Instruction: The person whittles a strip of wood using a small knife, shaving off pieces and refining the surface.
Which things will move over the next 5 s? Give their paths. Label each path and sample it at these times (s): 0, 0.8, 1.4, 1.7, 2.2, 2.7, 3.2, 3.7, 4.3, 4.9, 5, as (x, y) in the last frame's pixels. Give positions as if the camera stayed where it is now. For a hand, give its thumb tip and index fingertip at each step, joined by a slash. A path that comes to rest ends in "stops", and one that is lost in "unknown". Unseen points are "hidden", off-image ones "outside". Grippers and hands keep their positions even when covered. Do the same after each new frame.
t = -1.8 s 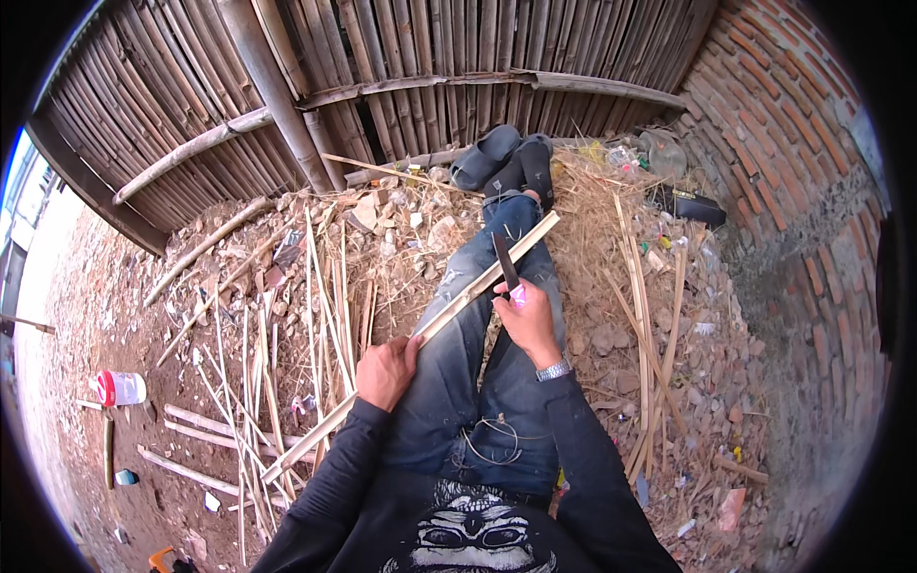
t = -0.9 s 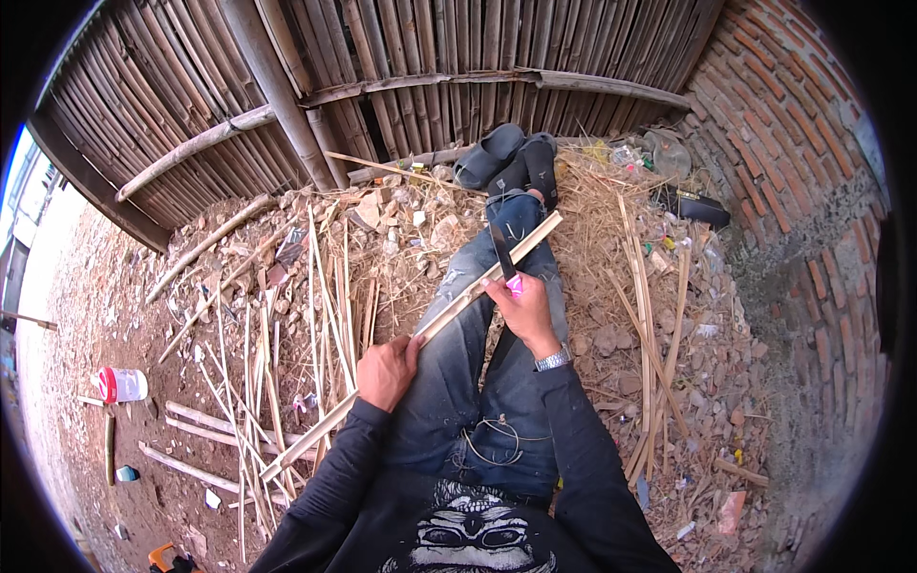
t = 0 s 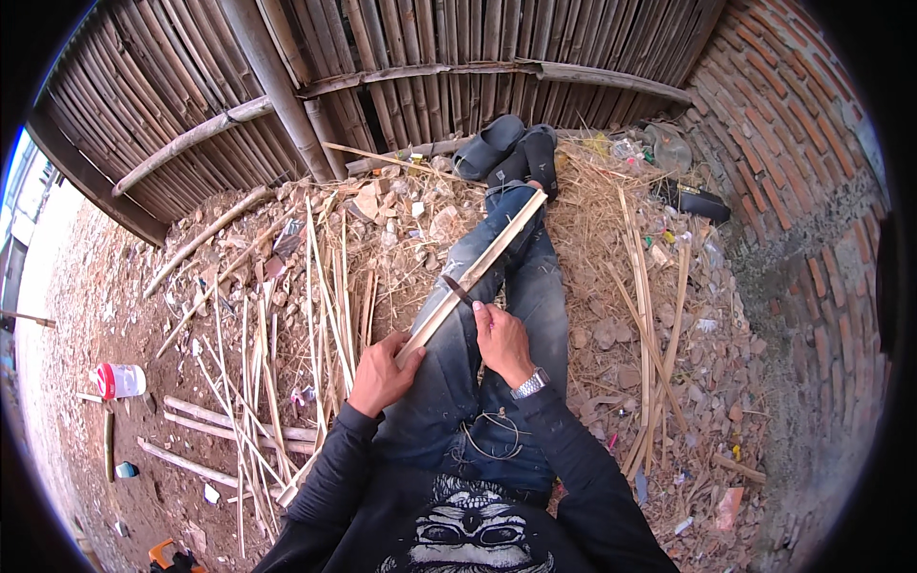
long pale bamboo strip: (423, 334) (430, 332) (435, 332) (438, 330) (443, 316) (445, 312) (449, 300) (320, 137) (433, 350) (453, 310) (456, 303)
small knife with pink handle: (466, 298) (478, 285) (491, 291) (492, 293) (486, 305) (497, 279) (447, 331) (518, 259) (550, 246) (492, 293) (478, 315)
left hand: (420, 350)/(409, 339) (362, 406)/(355, 420) (371, 398)/(362, 413) (370, 399)/(361, 414) (377, 389)/(368, 403) (384, 383)/(376, 396) (391, 369)/(387, 385) (437, 249)/(451, 251) (382, 374)/(378, 371) (411, 358)/(410, 347) (421, 348)/(414, 337)
right hand: (477, 304)/(484, 322) (482, 290)/(488, 311) (498, 293)/(497, 312) (501, 295)/(504, 318) (493, 305)/(499, 332) (507, 281)/(508, 307) (461, 331)/(471, 352) (457, 296)/(485, 294) (551, 286)/(555, 266) (495, 306)/(502, 304) (477, 321)/(485, 324)

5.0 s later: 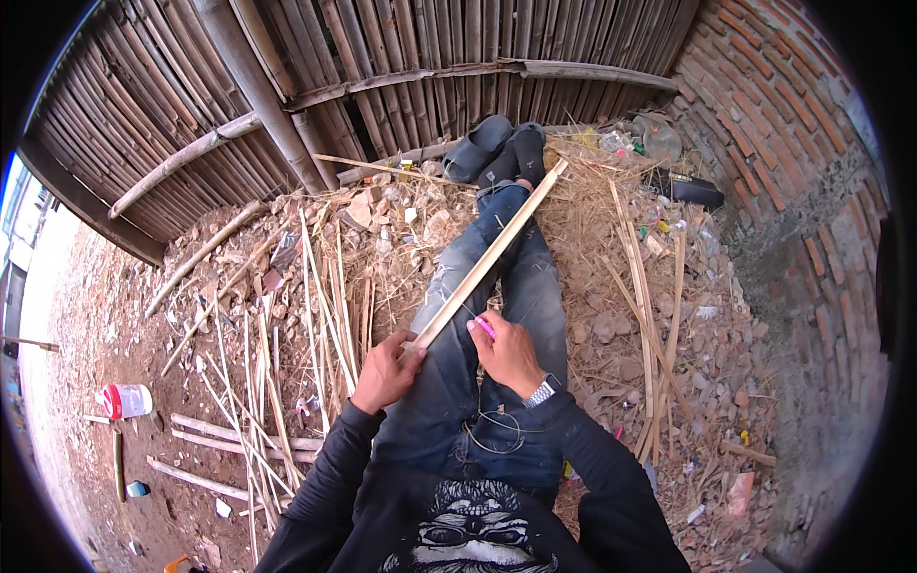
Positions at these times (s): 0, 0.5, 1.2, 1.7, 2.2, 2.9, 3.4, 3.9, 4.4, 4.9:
long pale bamboo strip: (451, 305) (451, 304) (449, 308) (437, 320) (445, 320) (441, 324) (439, 334) (451, 332) (403, 362) (398, 361)
small knife with pink handle: (474, 317) (441, 344) (458, 360) (499, 322) (460, 375) (453, 386) (478, 357) (510, 354) (522, 320) (510, 326)
left hand: (419, 352)/(413, 341) (425, 349)/(412, 338) (427, 352)/(414, 339) (396, 387)/(386, 379) (413, 375)/(404, 364) (404, 392)/(396, 382) (389, 417)/(381, 409) (401, 400)/(393, 391) (327, 425)/(322, 417) (318, 418)/(314, 407)
right hand: (473, 322)/(482, 325) (442, 353)/(470, 370) (461, 371)/(485, 388) (500, 332)/(519, 350) (465, 386)/(485, 394) (457, 398)/(480, 402) (482, 370)/(498, 381) (504, 369)/(510, 372) (530, 329)/(525, 349) (517, 331)/(520, 351)

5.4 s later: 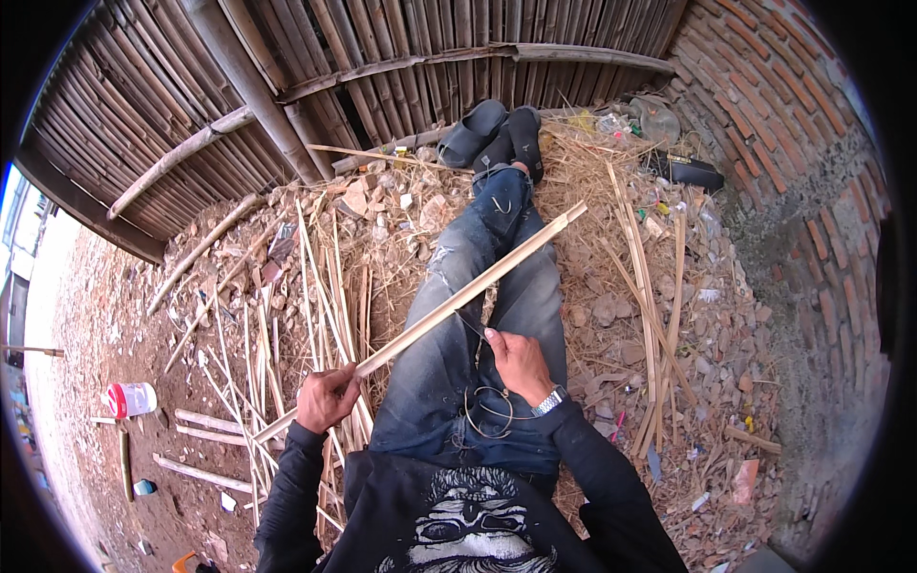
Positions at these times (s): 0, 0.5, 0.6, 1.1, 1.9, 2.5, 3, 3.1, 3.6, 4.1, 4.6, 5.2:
long pale bamboo strip: (423, 325) (447, 311) (446, 310) (407, 346) (366, 367) (393, 344) (355, 362) (354, 362) (347, 358) (348, 359) (355, 355) (372, 348)
small knife with pink handle: (477, 329) (463, 343) (464, 339) (503, 311) (503, 306) (467, 331) (501, 304) (501, 305) (496, 310) (496, 309) (501, 307) (471, 325)
left hand: (357, 381)/(351, 367) (418, 344)/(412, 333) (417, 344)/(410, 333) (336, 413)/(330, 400) (298, 429)/(285, 414) (330, 407)/(318, 393) (281, 424)/(269, 411) (281, 424)/(270, 411) (276, 413)/(265, 401) (276, 413)/(268, 400) (283, 411)/(276, 399) (302, 406)/(292, 391)
right hand: (490, 329)/(501, 348) (476, 344)/(490, 362) (479, 340)/(491, 360) (513, 320)/(513, 342) (510, 315)/(509, 331) (479, 334)/(489, 353) (511, 314)/(509, 332) (510, 314)/(509, 331) (503, 317)/(502, 331) (505, 315)/(504, 332) (507, 312)/(508, 332) (484, 325)/(491, 343)

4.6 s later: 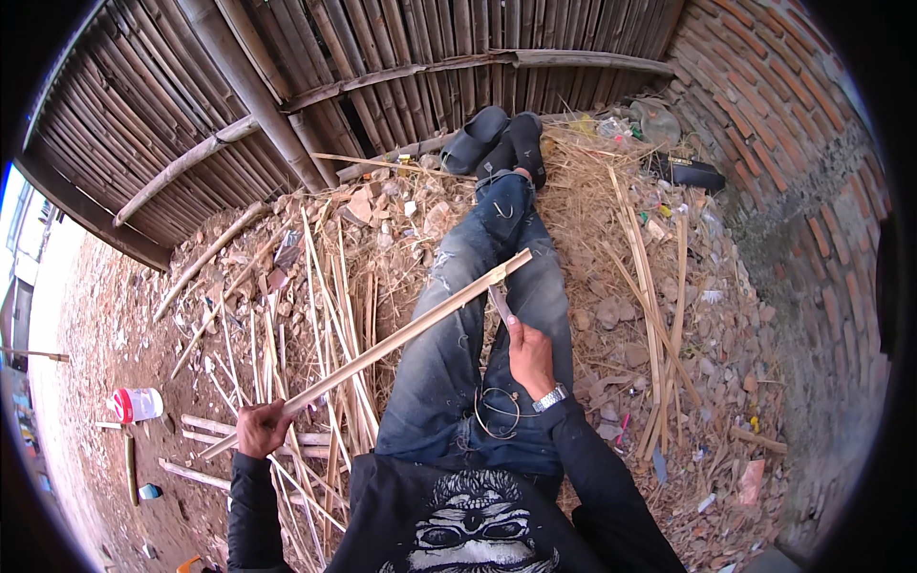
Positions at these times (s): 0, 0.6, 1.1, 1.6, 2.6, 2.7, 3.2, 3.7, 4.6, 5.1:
long pale bamboo strip: (361, 361) (378, 353) (379, 349) (382, 349) (386, 345) (391, 341) (423, 322) (379, 354) (435, 371) (381, 341)
small knife with pink handle: (504, 311) (474, 329) (501, 323) (500, 315) (490, 317) (488, 319) (477, 327) (508, 310) (471, 330) (510, 316)
left hand: (291, 416)/(283, 405) (309, 411)/(300, 397) (307, 410)/(298, 396) (306, 402)/(298, 383) (286, 370)/(286, 396) (293, 367)/(293, 393) (344, 342)/(339, 367) (273, 379)/(273, 402) (320, 370)/(314, 394) (275, 367)/(274, 394)
right hand: (510, 316)/(511, 336) (487, 329)/(495, 347) (512, 330)/(515, 348) (508, 320)/(508, 338) (498, 324)/(502, 344) (497, 325)/(502, 345) (487, 332)/(491, 350) (514, 320)/(511, 335) (478, 341)/(487, 350) (517, 326)/(512, 350)

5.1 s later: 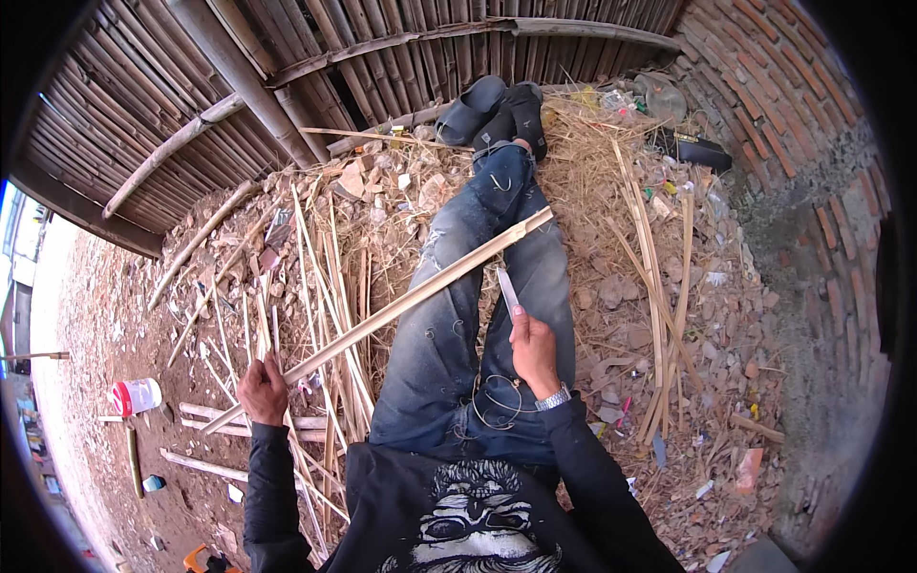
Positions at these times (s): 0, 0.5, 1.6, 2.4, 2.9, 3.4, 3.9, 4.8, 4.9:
long pale bamboo strip: (374, 322) (376, 328) (398, 318) (432, 301) (452, 279) (449, 271) (472, 227) (481, 242) (481, 240)
small knife with pink handle: (510, 295) (496, 297) (498, 291) (494, 298) (446, 283) (432, 292) (469, 241) (536, 208) (548, 197)
left hand: (265, 354)/(265, 382) (268, 356)/(268, 380) (310, 346)/(304, 371) (384, 326)/(379, 355) (389, 344)/(385, 366) (395, 339)/(396, 350) (434, 320)/(421, 312) (396, 357)/(399, 354) (389, 362)/(392, 357)
right hand: (518, 306)/(511, 331) (504, 306)/(502, 325) (505, 298)/(501, 317) (492, 312)/(489, 331) (468, 292)/(471, 287) (454, 296)/(455, 287) (444, 266)/(456, 278) (504, 224)/(503, 239) (514, 214)/(511, 224)

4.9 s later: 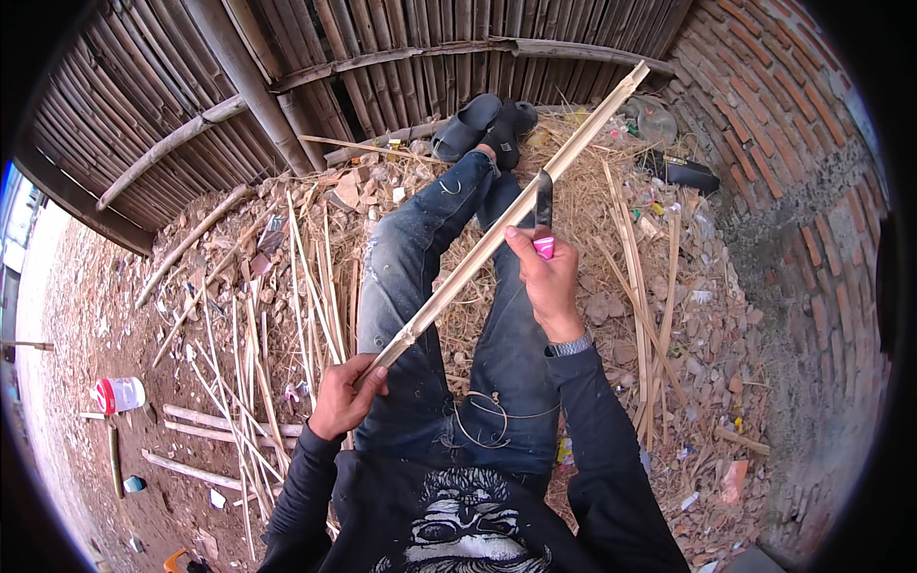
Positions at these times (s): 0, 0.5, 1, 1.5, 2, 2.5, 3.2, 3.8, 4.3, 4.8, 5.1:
long pale bamboo strip: (479, 255) (476, 256) (462, 244) (429, 279) (432, 283) (443, 297) (443, 292) (441, 297) (451, 284) (442, 296) (448, 289)
small knife with pink handle: (545, 216) (568, 201) (530, 211) (485, 285) (488, 295) (493, 302) (465, 323) (479, 307) (495, 305) (464, 318) (464, 319)
left hand: (383, 370)/(385, 366) (368, 373)/(370, 366) (364, 369)/(364, 362) (346, 371)/(336, 368) (344, 371)/(337, 365) (348, 377)/(338, 369) (352, 376)/(344, 370) (353, 373)/(343, 366) (372, 362)/(362, 360) (352, 374)/(343, 369) (370, 366)/(360, 365)
right hand: (511, 231)/(508, 241) (535, 217)/(536, 217) (523, 228)/(530, 238) (496, 295)/(505, 314) (498, 305)/(500, 322) (502, 311)/(505, 330) (478, 326)/(485, 346) (489, 316)/(492, 335) (502, 314)/(503, 337) (475, 325)/(481, 343) (476, 324)/(480, 343)

